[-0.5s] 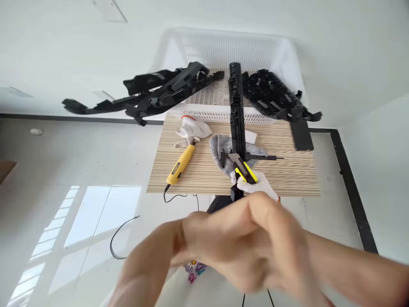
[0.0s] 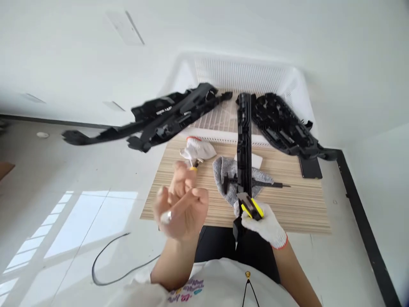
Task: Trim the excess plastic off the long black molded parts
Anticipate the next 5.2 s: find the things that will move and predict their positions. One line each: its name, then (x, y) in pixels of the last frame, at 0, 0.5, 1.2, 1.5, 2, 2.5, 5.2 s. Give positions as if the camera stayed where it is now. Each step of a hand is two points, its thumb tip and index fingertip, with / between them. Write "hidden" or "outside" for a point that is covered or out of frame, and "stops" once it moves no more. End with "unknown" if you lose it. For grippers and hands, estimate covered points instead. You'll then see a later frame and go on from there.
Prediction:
long black molded plastic part: (244, 166) (242, 169) (240, 163) (240, 163) (233, 165) (212, 152) (218, 148)
yellow and black utility knife: (251, 207) (253, 195) (253, 185) (254, 186) (250, 187) (253, 186) (258, 180)
left hand: (166, 183)/(181, 172) (228, 185)/(231, 195) (241, 199)/(234, 202) (240, 196)/(233, 201) (239, 197)/(231, 202) (226, 185)/(230, 178) (224, 182)/(228, 177)
right hand: (240, 220)/(238, 213) (239, 207)/(245, 209) (242, 205)/(240, 203) (241, 202)/(241, 198) (241, 202)/(244, 200) (240, 202)/(244, 195) (257, 183)/(261, 182)

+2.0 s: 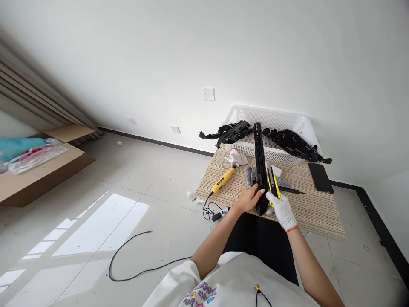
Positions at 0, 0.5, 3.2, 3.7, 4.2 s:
long black molded plastic part: (261, 168) (249, 158) (252, 156) stops
yellow and black utility knife: (272, 185) (275, 184) (277, 185) (289, 176) (285, 180)
left hand: (264, 191)/(257, 196) (255, 181)/(257, 180) stops
right hand: (266, 193)/(267, 197) (266, 192)/(267, 193) (277, 186)/(279, 189) (279, 185)/(280, 187) (275, 187)/(277, 189)

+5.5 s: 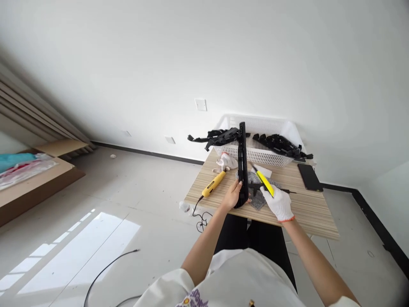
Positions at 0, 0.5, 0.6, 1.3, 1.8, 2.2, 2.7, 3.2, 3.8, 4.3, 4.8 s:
yellow and black utility knife: (264, 181) (268, 182) (266, 184) (271, 186) (277, 194) (273, 183) (268, 171) (272, 173) (284, 181) stops
left hand: (244, 180)/(246, 180) (248, 182)/(245, 180) (249, 184)/(245, 180) (249, 183)/(246, 180) (248, 183)/(245, 180) (249, 185)/(245, 183) (249, 188)/(245, 186) (253, 184)/(249, 184) (253, 187)/(250, 187) stops
right hand: (261, 189)/(265, 191) (266, 190)/(270, 195) (265, 190)/(270, 195) (269, 195)/(272, 199) (275, 202)/(274, 200) unknown

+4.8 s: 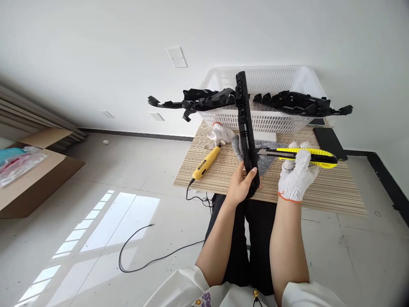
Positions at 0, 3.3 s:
yellow and black utility knife: (302, 156) (289, 158)
left hand: (259, 167)/(254, 167) (262, 152)/(249, 145)
right hand: (301, 148)/(304, 145) (274, 154)/(281, 147)

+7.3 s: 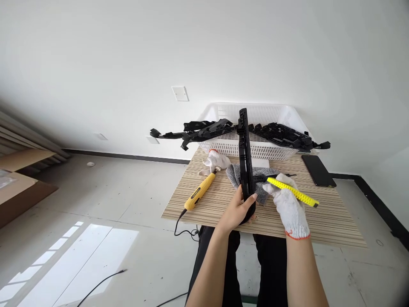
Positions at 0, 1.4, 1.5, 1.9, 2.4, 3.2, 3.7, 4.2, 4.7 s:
long black molded plastic part: (246, 165) (246, 162) (246, 162) (246, 160) (241, 164) (248, 174) (242, 180) (245, 183) (246, 183)
yellow and black utility knife: hidden (316, 211) (319, 213) (310, 209) (291, 206) (296, 187) (291, 192) (290, 195) (288, 197)
left hand: (258, 193)/(253, 192) (256, 187)/(254, 195) (256, 187)/(254, 195) (251, 192)/(255, 195) (244, 190)/(252, 193) (257, 183)/(250, 186) (251, 189)/(247, 188) (248, 200)/(249, 194) (250, 191)/(249, 192)

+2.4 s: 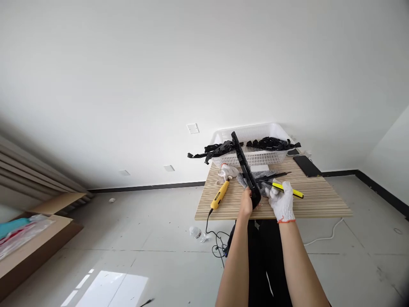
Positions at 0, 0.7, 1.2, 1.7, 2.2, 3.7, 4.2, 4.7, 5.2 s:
long black molded plastic part: (246, 169) (252, 174) (249, 179) (252, 181) (252, 181) (258, 199) (256, 202) (258, 209) (259, 210)
yellow and black utility knife: (286, 189) (287, 175) (284, 180) (285, 183) (283, 184) (290, 183) (290, 185) (286, 184) (285, 183)
left hand: (252, 186)/(259, 189) (259, 178)/(256, 183) (257, 184)/(254, 186) (256, 193)/(256, 189) (256, 186)/(256, 188) (260, 185)/(261, 200) (251, 181)/(258, 196) (249, 181)/(256, 193) (247, 182)/(245, 179)
right hand: (288, 178)/(276, 183) (280, 167)/(273, 172) (274, 174)/(270, 177) (269, 181)/(268, 178) (268, 183)/(267, 183) (274, 180)/(274, 182) (273, 181)/(274, 188) (271, 183)/(271, 186) (270, 183)/(268, 183)

